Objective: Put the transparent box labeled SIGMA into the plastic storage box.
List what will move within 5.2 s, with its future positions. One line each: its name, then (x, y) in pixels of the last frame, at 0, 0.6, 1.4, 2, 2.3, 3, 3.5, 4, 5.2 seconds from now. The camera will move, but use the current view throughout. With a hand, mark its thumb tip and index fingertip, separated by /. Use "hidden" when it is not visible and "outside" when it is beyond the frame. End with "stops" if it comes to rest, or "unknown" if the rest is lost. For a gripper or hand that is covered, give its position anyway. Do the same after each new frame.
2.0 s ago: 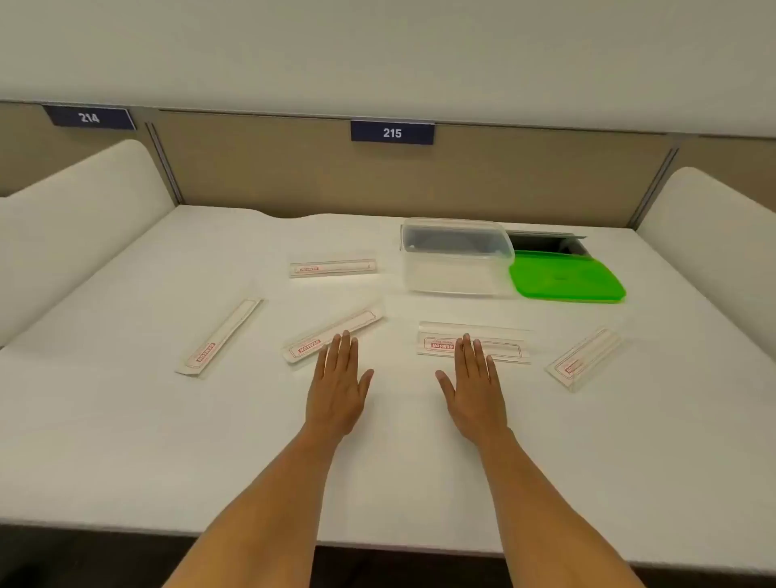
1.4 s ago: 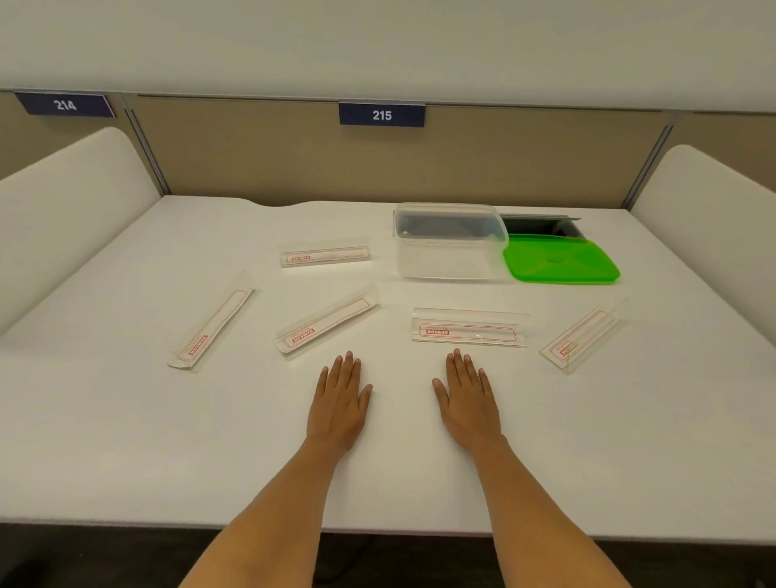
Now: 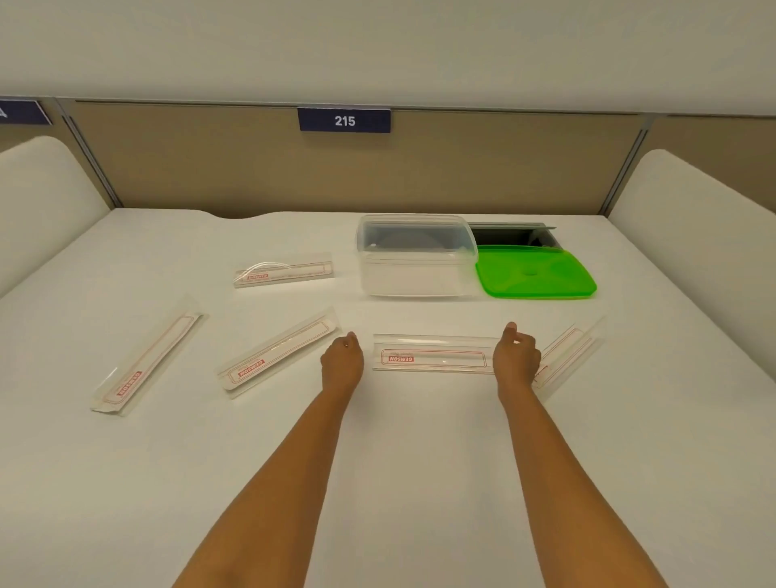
transparent box labeled SIGMA: (439, 354) (433, 339) (437, 261) (468, 265) (463, 238) (445, 210) (427, 208) (416, 227) (413, 259)
left hand: (346, 335)/(358, 351) (380, 322)/(379, 327) (373, 241)/(370, 230) (457, 203)/(456, 190) (475, 233)/(459, 211) (422, 211)/(425, 196) (397, 205)/(381, 195) (391, 223)/(378, 212) (388, 253)/(378, 244)
right hand: (513, 325)/(513, 336) (488, 329)/(479, 324) (500, 247)/(487, 257) (456, 224)/(459, 214) (466, 197)/(500, 199) (482, 194)/(482, 186) (462, 192)/(465, 190) (445, 219)/(445, 215) (443, 240)/(439, 237)

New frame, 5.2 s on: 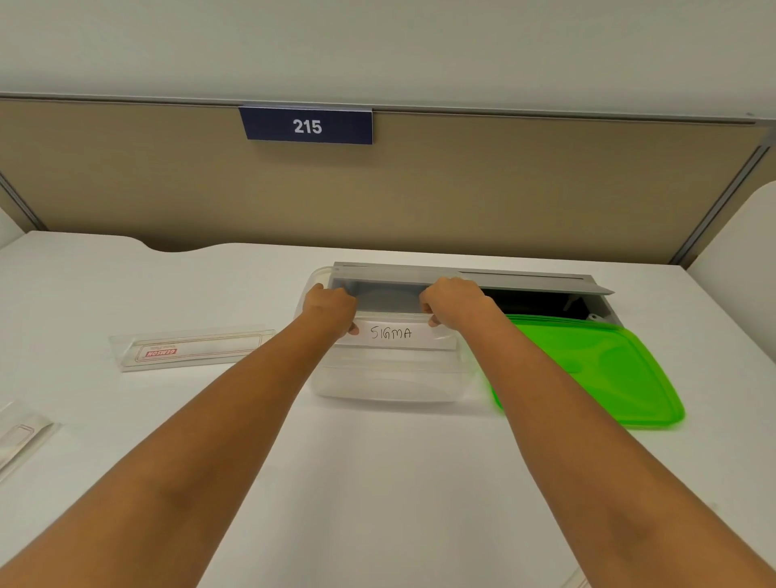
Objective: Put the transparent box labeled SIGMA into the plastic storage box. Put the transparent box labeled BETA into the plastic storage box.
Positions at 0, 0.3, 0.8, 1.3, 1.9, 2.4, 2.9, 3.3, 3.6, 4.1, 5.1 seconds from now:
transparent box labeled BETA: (578, 580) (578, 580) (578, 580) (578, 580) (627, 568) (617, 507) (538, 416) (441, 353) (371, 327) (338, 298) (388, 303)
left hand: (355, 325)/(345, 306) (357, 320)/(350, 297) (356, 316)/(350, 318) (387, 411)/(383, 374) outside outside (452, 510)/(475, 528) (316, 355)/(324, 330) (249, 317)/(258, 283) (237, 279)/(244, 255) (323, 292)/(316, 267)
right hand: (437, 311)/(433, 302) (440, 310)/(435, 298) (454, 327)/(462, 322) (544, 435)/(544, 391) (716, 534)/(698, 492) (730, 465)/(709, 426) (606, 400)/(599, 359) (503, 348)/(519, 329) (507, 321)/(530, 310) (427, 294)/(418, 278) (452, 299)/(458, 288)

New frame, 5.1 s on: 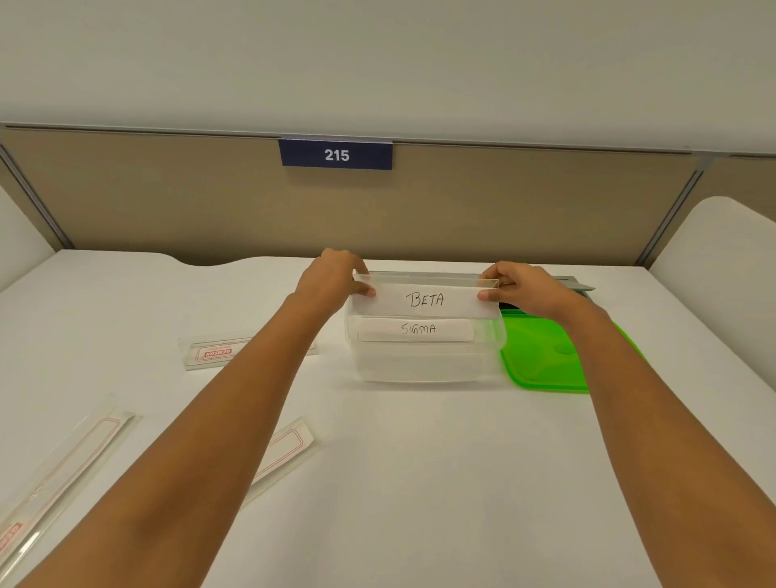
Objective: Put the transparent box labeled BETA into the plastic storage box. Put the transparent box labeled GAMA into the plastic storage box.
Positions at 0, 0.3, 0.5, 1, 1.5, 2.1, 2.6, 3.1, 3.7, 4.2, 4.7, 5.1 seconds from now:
transparent box labeled BETA: (426, 298) (429, 315) (432, 323) (428, 347) (423, 360) stops
transparent box labeled GAMA: (233, 350) (233, 350) (233, 350) (233, 350) (233, 350) (233, 350) (233, 350) (233, 350) (256, 346) (255, 344) (232, 293) (266, 285)
left hand: (374, 291)/(364, 272) (380, 303)/(366, 289) (384, 313)/(367, 293) (373, 329)/(371, 321) (372, 331)/(372, 325) (391, 325)/(379, 323) (394, 326)/(376, 340) (354, 351)/(344, 322) (190, 333)/(168, 322) (195, 328)/(196, 336) (149, 263)/(162, 278) (190, 259)/(192, 263)
right hand: (478, 293)/(480, 285) (480, 314)/(474, 302) (482, 320)/(474, 306) (476, 336)/(465, 321) (474, 335)/(461, 340) (472, 337)/(458, 333) (482, 323)/(475, 328) (443, 324)/(438, 308) (285, 328)/(311, 302) (292, 329)/(304, 314) (259, 287)/(266, 267) (310, 269)/(308, 251)

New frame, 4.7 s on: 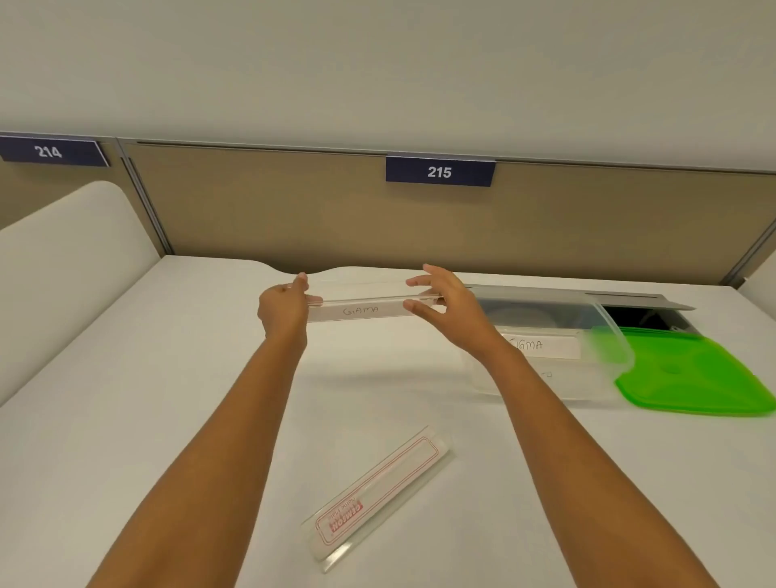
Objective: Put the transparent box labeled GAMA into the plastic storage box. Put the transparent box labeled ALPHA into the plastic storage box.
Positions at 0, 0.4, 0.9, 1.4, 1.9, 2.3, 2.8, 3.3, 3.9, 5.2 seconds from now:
transparent box labeled GAMA: (366, 304) (412, 300) (506, 290) (575, 297) (553, 311) (537, 326) (530, 340) stops
transparent box labeled ALPHA: (377, 496) (377, 496) (377, 496) (377, 496) (377, 496) (377, 496) hidden hidden hidden (394, 476)
left hand: (298, 275)/(307, 289) (344, 273)/(341, 276) (436, 258)/(438, 276) (520, 268)/(498, 276) (523, 303)/(507, 295) (510, 318)/(500, 308) (502, 332)/(495, 320) (503, 332)/(493, 321) (523, 322)/(498, 333) (357, 492)/(347, 495)
right hand: (405, 301)/(406, 282) (468, 286)/(463, 269) (575, 274)/(566, 269) (622, 292)/(613, 278) (590, 310)/(586, 297) (570, 324)/(561, 309) (566, 332)/(555, 318) (563, 334)/(553, 318) (589, 333)/(584, 329) (450, 449)/(443, 434)

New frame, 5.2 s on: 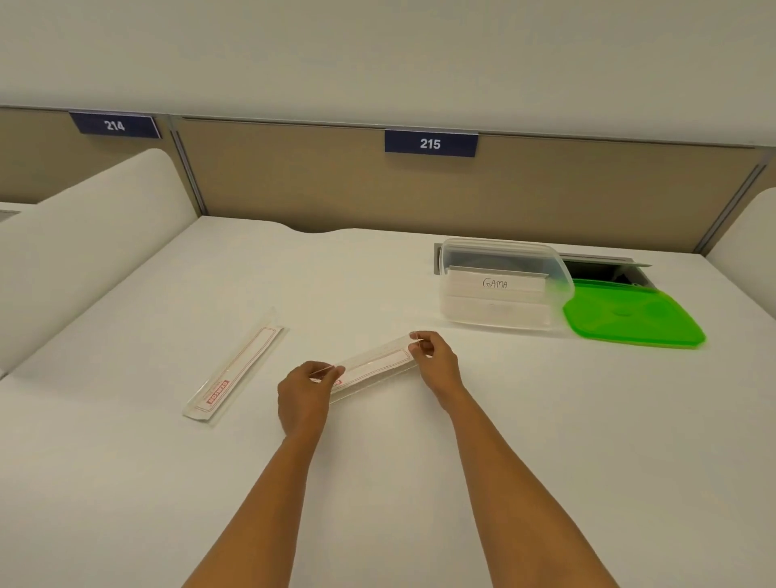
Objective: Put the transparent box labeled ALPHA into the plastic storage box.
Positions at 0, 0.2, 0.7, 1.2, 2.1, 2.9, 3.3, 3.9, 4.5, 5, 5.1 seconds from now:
transparent box labeled ALPHA: (371, 366) (379, 340) (432, 278) (464, 260) (489, 244) (510, 247) (509, 268) (502, 295) (499, 306) stops
left hand: (340, 364)/(333, 369) (345, 333)/(333, 333) (380, 267)/(364, 252) (404, 226)/(396, 226) (432, 230)/(433, 212) (456, 242)/(456, 226) (461, 261)/(457, 249) (461, 288)/(456, 276) (470, 286)/(465, 275) (470, 269)/(469, 273) (468, 270)/(467, 271)
right hand: (415, 347)/(411, 339) (427, 318)/(425, 307) (493, 255)/(492, 255) (532, 229)/(524, 253) (542, 252)/(548, 232) (560, 252)/(564, 235) (558, 275)/(556, 257) (550, 292)/(543, 281) (546, 293)/(536, 290) (532, 288)/(530, 281) (527, 281)/(525, 277)

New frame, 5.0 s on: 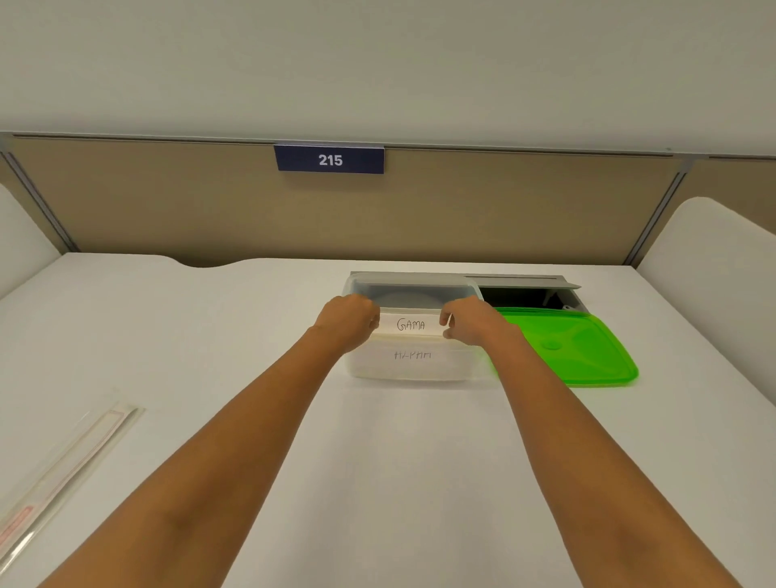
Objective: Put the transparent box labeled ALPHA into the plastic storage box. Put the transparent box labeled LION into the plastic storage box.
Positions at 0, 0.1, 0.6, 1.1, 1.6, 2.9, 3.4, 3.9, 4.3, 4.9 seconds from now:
transparent box labeled LION: (61, 479) (61, 479) (61, 479) (107, 436) (119, 406) (321, 327) (383, 314) (417, 300) (419, 293) (411, 316)
left hand: (371, 316)/(372, 317) (364, 319)/(367, 317) (169, 403)/(173, 376) (40, 456)/(63, 440) (59, 396)/(82, 392) (251, 308)/(248, 294) (301, 307)/(303, 287) (348, 294)/(346, 274) (359, 291)/(357, 279) (360, 300)/(357, 294)
right hand: (446, 331)/(445, 321) (438, 326)/(438, 319) (258, 379)/(262, 364) (118, 425)/(137, 400) (133, 374)/(151, 378) (379, 308)/(399, 294) (452, 315)/(453, 293) (485, 295)/(488, 281) (478, 284)/(480, 274) (460, 301)/(465, 293)

